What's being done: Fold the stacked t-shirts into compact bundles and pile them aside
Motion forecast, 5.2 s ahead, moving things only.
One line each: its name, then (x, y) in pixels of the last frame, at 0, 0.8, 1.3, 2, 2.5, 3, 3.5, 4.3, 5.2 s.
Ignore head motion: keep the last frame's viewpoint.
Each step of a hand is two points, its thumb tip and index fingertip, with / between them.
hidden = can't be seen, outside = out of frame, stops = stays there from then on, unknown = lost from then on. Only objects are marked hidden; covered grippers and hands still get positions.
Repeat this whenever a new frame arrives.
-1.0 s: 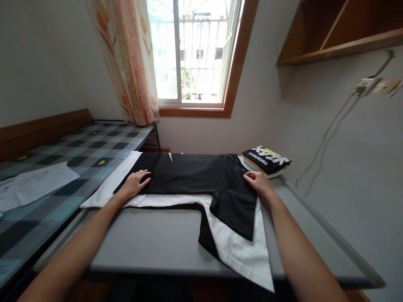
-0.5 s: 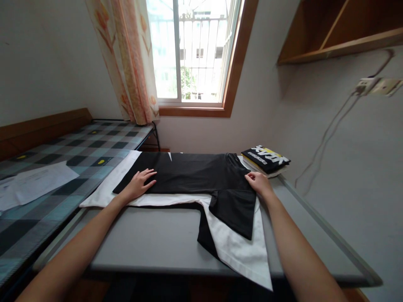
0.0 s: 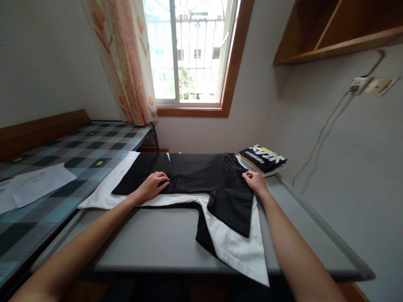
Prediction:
left hand: (170, 183)/(171, 183) (212, 208)/(218, 206) (211, 169)/(209, 171) (202, 178)/(205, 177) (200, 176)/(203, 176) (214, 191)/(217, 189) (213, 188)/(215, 189) (213, 191)/(216, 190) (209, 193)/(214, 189)
right hand: (243, 175)/(243, 178) (240, 173)/(239, 176) (244, 166)/(239, 174) (236, 176)/(238, 178) (237, 173)/(238, 177) (238, 173)/(238, 173) (242, 172)/(241, 171) (238, 174)/(236, 173) (224, 181)/(229, 187)

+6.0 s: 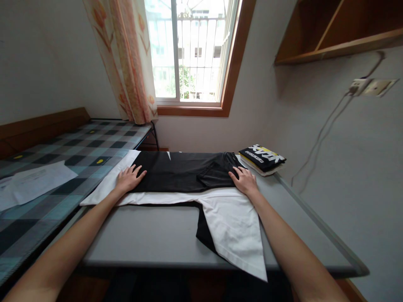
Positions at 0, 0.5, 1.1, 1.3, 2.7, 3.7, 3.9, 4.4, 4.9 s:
black Nike t-shirt: (184, 172) (184, 172) (184, 172) (184, 172) (186, 172) (185, 172) (185, 172) (184, 174) (184, 181)
white t-shirt: (203, 199) (203, 199) (203, 199) (203, 199) (203, 199) (202, 198) (202, 198) (202, 203) (202, 218)
plain black t-shirt: (203, 232) (203, 232) (203, 232) (203, 232) (203, 232) (205, 234) (205, 233) (203, 241) (204, 253)
left hand: (145, 172)/(141, 167) (145, 174)/(140, 168) (142, 173)/(139, 170) (145, 177)/(145, 174) (128, 182)/(130, 178) unknown
right hand: (230, 172)/(233, 168) (229, 175)/(233, 170) (231, 176)/(234, 169) (231, 177)/(233, 171) (245, 183)/(240, 181) (243, 179)/(245, 176) (243, 179)/(245, 177) (247, 185)/(247, 183) (254, 196)/(254, 184)

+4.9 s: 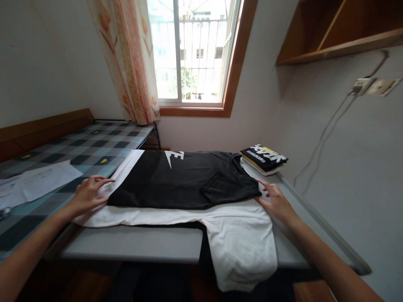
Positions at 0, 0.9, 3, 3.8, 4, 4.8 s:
black Nike t-shirt: (186, 180) (187, 178) (190, 170) stops
white t-shirt: (204, 216) (197, 204) stops
left hand: (110, 196)/(112, 184) (107, 190)/(109, 187) (141, 169)/(143, 169) stops
right hand: (255, 196)/(256, 183) (253, 197)/(247, 197) (229, 276)/(221, 249) unknown

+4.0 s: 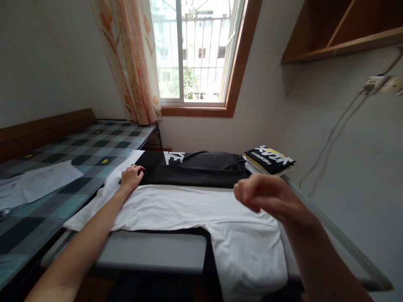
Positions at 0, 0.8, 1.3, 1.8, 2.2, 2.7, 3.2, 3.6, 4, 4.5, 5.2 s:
left hand: (142, 171)/(144, 170) (142, 171)/(144, 170) (142, 171)/(144, 170) (142, 171)/(144, 170) (142, 172)/(144, 170) (153, 174)/(153, 167) (152, 175)/(152, 168) (162, 187)/(164, 181) (139, 183)/(151, 178) (134, 172)/(132, 169) (132, 168)/(131, 169)

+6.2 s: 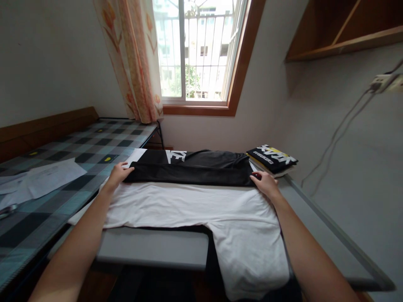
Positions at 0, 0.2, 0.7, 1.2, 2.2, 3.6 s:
left hand: (134, 168)/(130, 165) (135, 171)/(133, 170) (132, 168)/(129, 161) (132, 168)/(134, 168) (152, 172)/(152, 167) (138, 183)/(146, 178)
right hand: (250, 176)/(251, 174) (250, 175)/(252, 176) (250, 175)/(251, 170) (250, 175)/(248, 171) (247, 170)/(246, 169) (253, 188)/(244, 182)

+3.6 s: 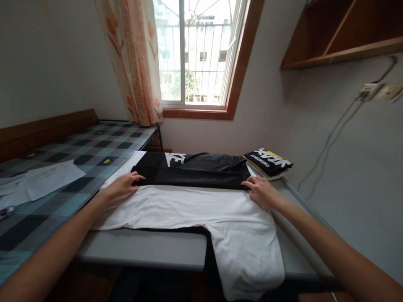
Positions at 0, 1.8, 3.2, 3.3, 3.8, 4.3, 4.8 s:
black Nike t-shirt: (193, 172) (188, 187) stops
left hand: (138, 185)/(145, 180) (109, 190)/(112, 191) (149, 159)/(151, 151) (149, 158)/(150, 154) (148, 155)/(147, 156) (165, 160)/(159, 159) (162, 161)/(158, 159)
right hand: (251, 190)/(241, 184) (248, 204)/(247, 202) (219, 173)/(222, 165) (219, 172)/(222, 165) unknown

